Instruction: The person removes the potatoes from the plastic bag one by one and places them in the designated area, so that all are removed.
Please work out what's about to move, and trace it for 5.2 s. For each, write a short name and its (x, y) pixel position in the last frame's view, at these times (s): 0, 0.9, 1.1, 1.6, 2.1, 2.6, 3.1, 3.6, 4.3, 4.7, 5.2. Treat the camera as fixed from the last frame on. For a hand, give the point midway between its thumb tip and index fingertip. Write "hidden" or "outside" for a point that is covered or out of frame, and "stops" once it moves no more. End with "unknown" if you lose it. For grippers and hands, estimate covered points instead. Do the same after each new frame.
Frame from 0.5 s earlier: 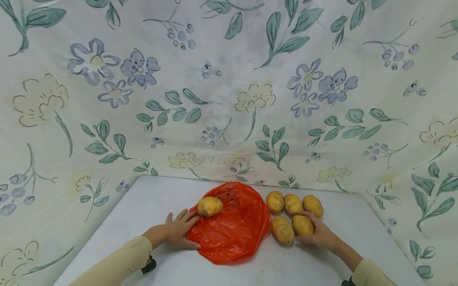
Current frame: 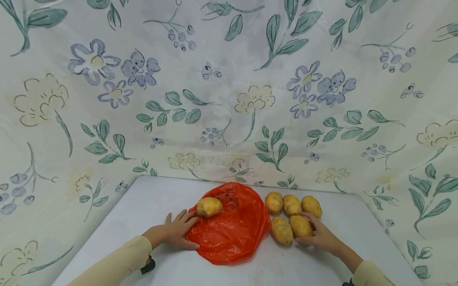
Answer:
right hand: (285, 223) (313, 204) (315, 206) (318, 208) (315, 209) (312, 205) (294, 189) (260, 181) unknown

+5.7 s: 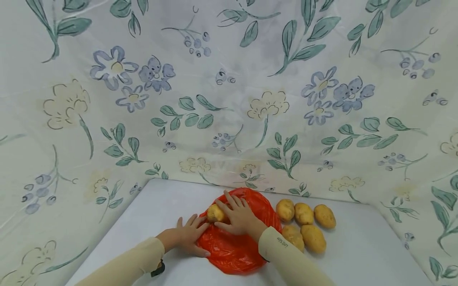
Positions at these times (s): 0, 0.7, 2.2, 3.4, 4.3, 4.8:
yellow potato: (218, 213) (219, 216) (223, 228) (241, 223) (284, 218) (299, 222)
right hand: (204, 210) (204, 211) (206, 228) (222, 221) (263, 215) (279, 216)

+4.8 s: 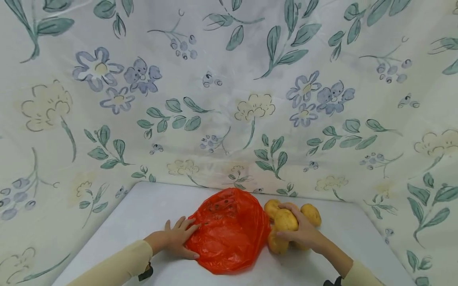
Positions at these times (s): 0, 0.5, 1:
yellow potato: (286, 222) (310, 220) (322, 224)
right hand: (266, 216) (291, 214) (304, 218)

